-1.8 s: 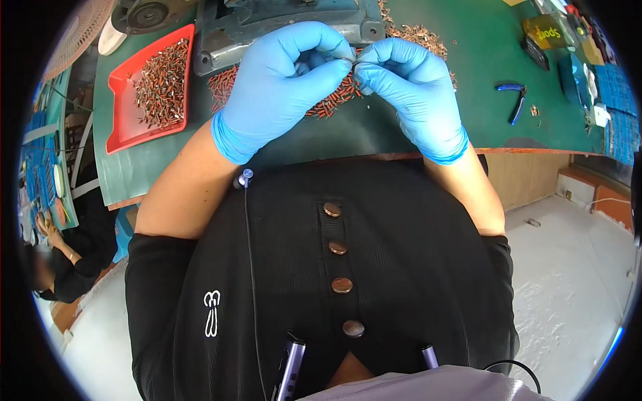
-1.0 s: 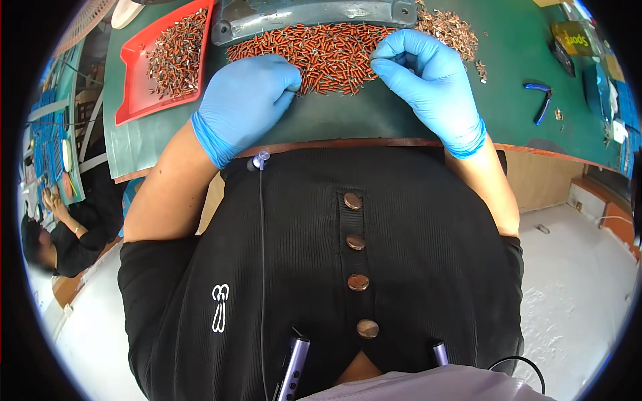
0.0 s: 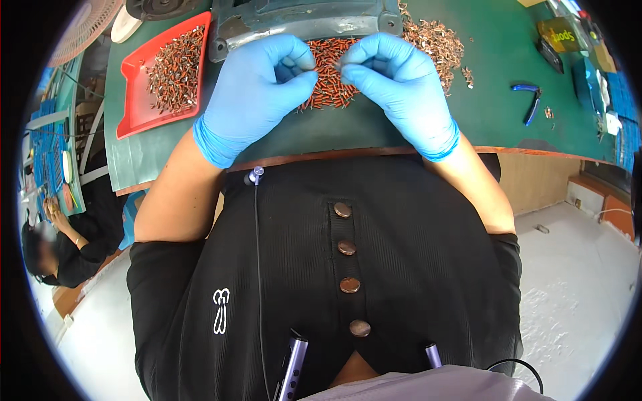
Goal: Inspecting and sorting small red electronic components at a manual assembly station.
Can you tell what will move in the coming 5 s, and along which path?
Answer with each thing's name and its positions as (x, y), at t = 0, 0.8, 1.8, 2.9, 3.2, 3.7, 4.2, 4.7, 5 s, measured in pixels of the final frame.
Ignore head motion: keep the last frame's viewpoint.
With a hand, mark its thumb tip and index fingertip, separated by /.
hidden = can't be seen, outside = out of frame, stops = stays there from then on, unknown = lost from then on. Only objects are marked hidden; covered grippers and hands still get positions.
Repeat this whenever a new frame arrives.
small metal contact clip: (339, 66) outside outside hidden hidden hidden hidden hidden hidden
left hand: (314, 78)/(310, 74) (319, 5)/outside outside (160, 67)/(157, 65) (201, 42)/(200, 35) (329, 55)/(327, 47) (353, 63)/(350, 57) (372, 65)/(373, 42) (365, 54)/(365, 40)
right hand: (343, 73)/(344, 64) outside outside (408, 66)/(407, 63) (401, 64)/(402, 58) (398, 71)/(399, 67) (384, 77)/(387, 73) (382, 55)/(376, 56) (380, 52)/(370, 51)

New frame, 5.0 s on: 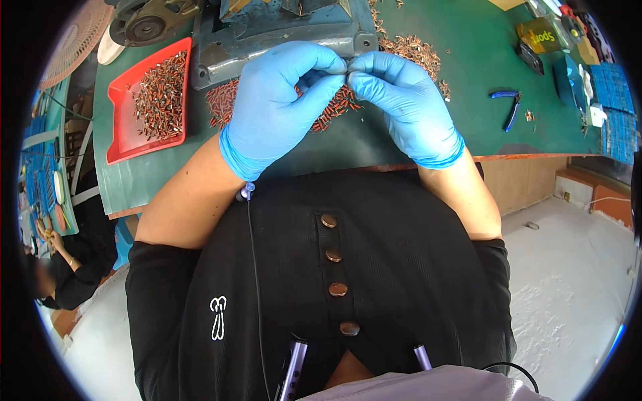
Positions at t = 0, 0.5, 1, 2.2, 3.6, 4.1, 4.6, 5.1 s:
small metal contact clip: (348, 68) (345, 72) (343, 76) (332, 75) (299, 83) (299, 30) outside outside
small red cylindrical component: hidden hidden hidden hidden hidden (298, 43) (294, 8) outside
left hand: (339, 80)/(338, 66) (335, 83)/(336, 68) (335, 87)/(338, 78) (322, 85)/(326, 69) (291, 97)/(293, 89) (287, 51)/(293, 37) (288, 17)/(289, 4) outside
right hand: (353, 77)/(344, 75) (357, 75)/(349, 68) (349, 85)/(345, 70) (336, 84)/(329, 78) (305, 87)/(301, 78) (302, 36)/(309, 29) (301, 3)/(305, 1) outside

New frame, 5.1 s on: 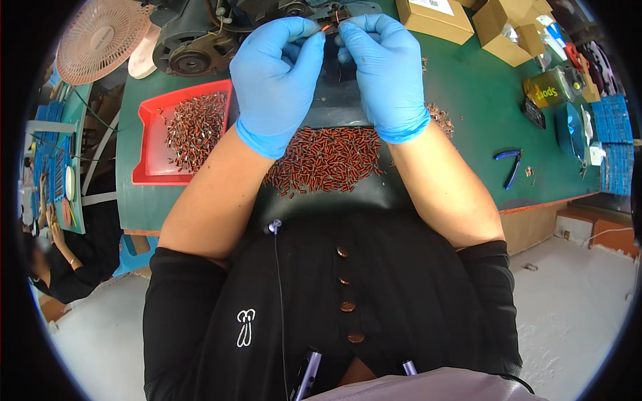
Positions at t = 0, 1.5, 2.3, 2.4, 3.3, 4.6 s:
left hand: (320, 40)/(315, 29) (313, 46)/(309, 40) (235, 116)/(233, 107) (274, 120)/(273, 109) (370, 164)/(374, 153) (365, 163)/(368, 157)
right hand: (340, 28)/(340, 28) (389, 58)/(382, 58) (394, 157)/(397, 151) (397, 155)/(399, 149) (383, 159)/(373, 155) (375, 162)/(376, 153)

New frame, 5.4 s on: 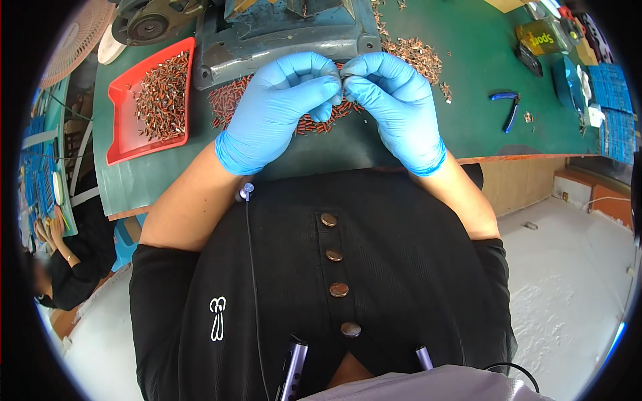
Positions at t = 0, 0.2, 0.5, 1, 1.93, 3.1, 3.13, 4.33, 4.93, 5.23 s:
small metal contact clip: (342, 77) (342, 80) (340, 78) (335, 86) (316, 115) outside outside hidden hidden hidden
left hand: (328, 84)/(340, 74) (325, 87)/(337, 76) (333, 92)/(336, 72) (324, 98)/(327, 84) (261, 136)/(258, 132) outside outside outside (155, 83)/(154, 76) (242, 65)/(240, 53)
right hand: (350, 84)/(344, 71) (349, 88)/(345, 79) (350, 85)/(349, 78) (337, 97)/(339, 90) (320, 120)/(319, 114) outside outside outside (373, 77)/(375, 73) (381, 81)/(384, 76)

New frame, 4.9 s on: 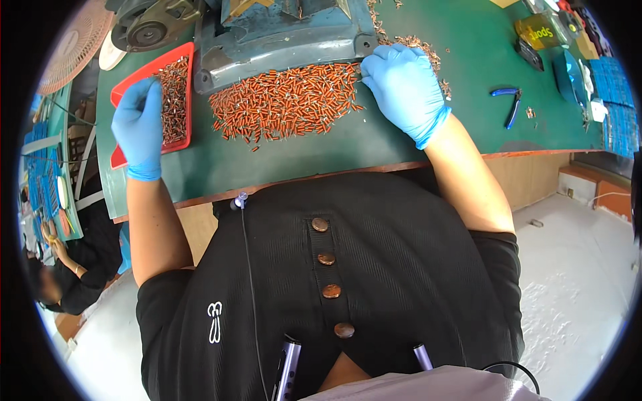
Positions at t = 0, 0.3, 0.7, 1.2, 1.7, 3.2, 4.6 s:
small metal contact clip: hidden hidden hidden (357, 66) (341, 74) (293, 96) outside
left hand: (157, 88)/(155, 81) (240, 68)/(238, 57) (295, 73)/(294, 61) (334, 88)/(335, 64) (326, 81)/(329, 65) (272, 124)/(271, 118) outside
right hand: (372, 76)/(374, 72) (380, 80)/(383, 75) (379, 80)/(379, 75) (372, 64)/(360, 56) (353, 77)/(347, 61) (301, 103)/(301, 96) outside

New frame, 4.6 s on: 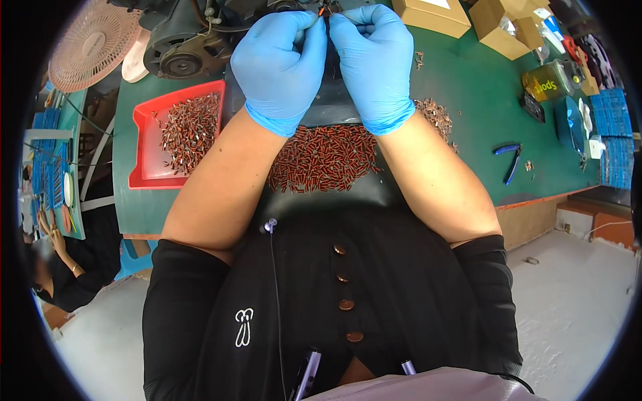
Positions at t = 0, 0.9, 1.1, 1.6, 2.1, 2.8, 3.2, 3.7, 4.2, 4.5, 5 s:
small metal contact clip: hidden hidden hidden hidden hidden (391, 137) (375, 145) (361, 156) (356, 161) (331, 147) (339, 78)
left hand: (319, 23)/(316, 20) (322, 19)/(318, 12) (250, 58)/(243, 50) (181, 123)/(177, 116) (366, 150)/(366, 131) (378, 140)/(387, 128) (326, 126)/(338, 115) (275, 179)/(278, 177) (280, 184)/(277, 181) (311, 165)/(312, 157) (333, 111)/(334, 98)
right hand: (333, 19)/(341, 26) (339, 18)/(343, 25) (392, 78)/(395, 82) (399, 150)/(399, 147) (394, 143)/(398, 141) (389, 148)/(390, 138) (377, 152)/(377, 144) (364, 161)/(365, 154) (358, 166)/(359, 159) (337, 158)/(335, 147) (344, 89)/(346, 84)

